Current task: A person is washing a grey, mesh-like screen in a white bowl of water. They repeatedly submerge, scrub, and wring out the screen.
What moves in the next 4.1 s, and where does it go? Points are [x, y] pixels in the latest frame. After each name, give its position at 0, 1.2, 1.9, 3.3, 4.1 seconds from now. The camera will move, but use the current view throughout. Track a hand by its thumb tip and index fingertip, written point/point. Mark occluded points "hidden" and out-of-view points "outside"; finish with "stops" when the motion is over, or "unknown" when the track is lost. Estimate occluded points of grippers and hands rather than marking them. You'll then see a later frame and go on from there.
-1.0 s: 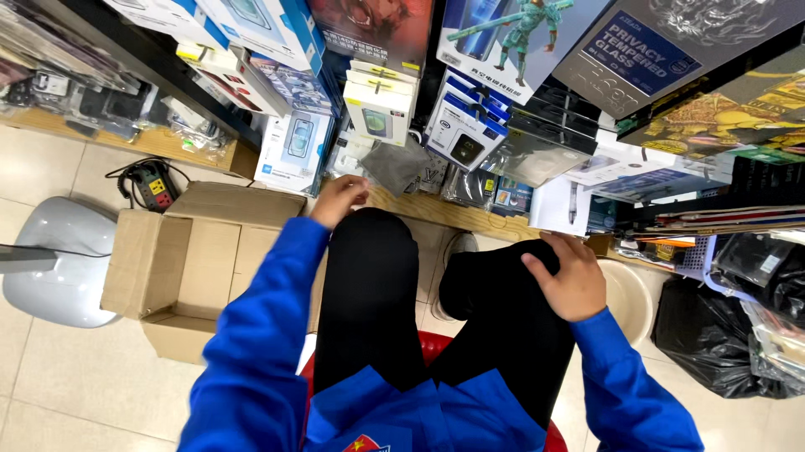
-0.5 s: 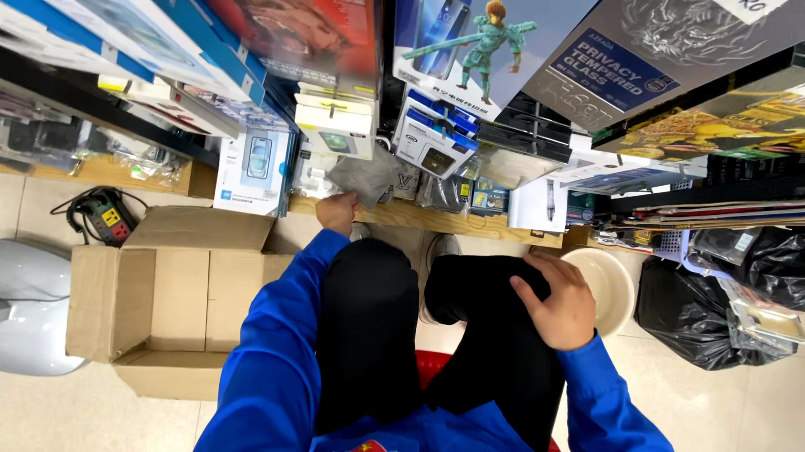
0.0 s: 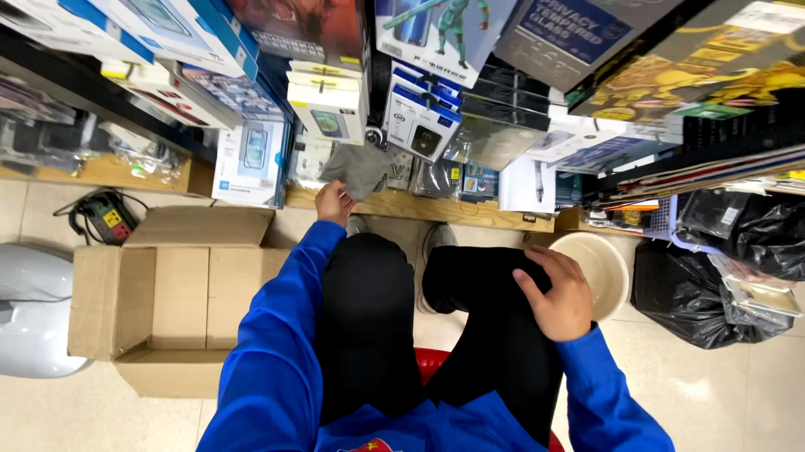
grey mesh cloth: [357, 168] [439, 226] [426, 220] [613, 323] [791, 437]
left hand: [346, 186]/[341, 188] [379, 177]/[402, 184] [393, 184]/[396, 182] [503, 432]/outside unknown
right hand: [514, 271]/[526, 253] [465, 203]/[450, 197] [462, 226]/[458, 183] outside outside

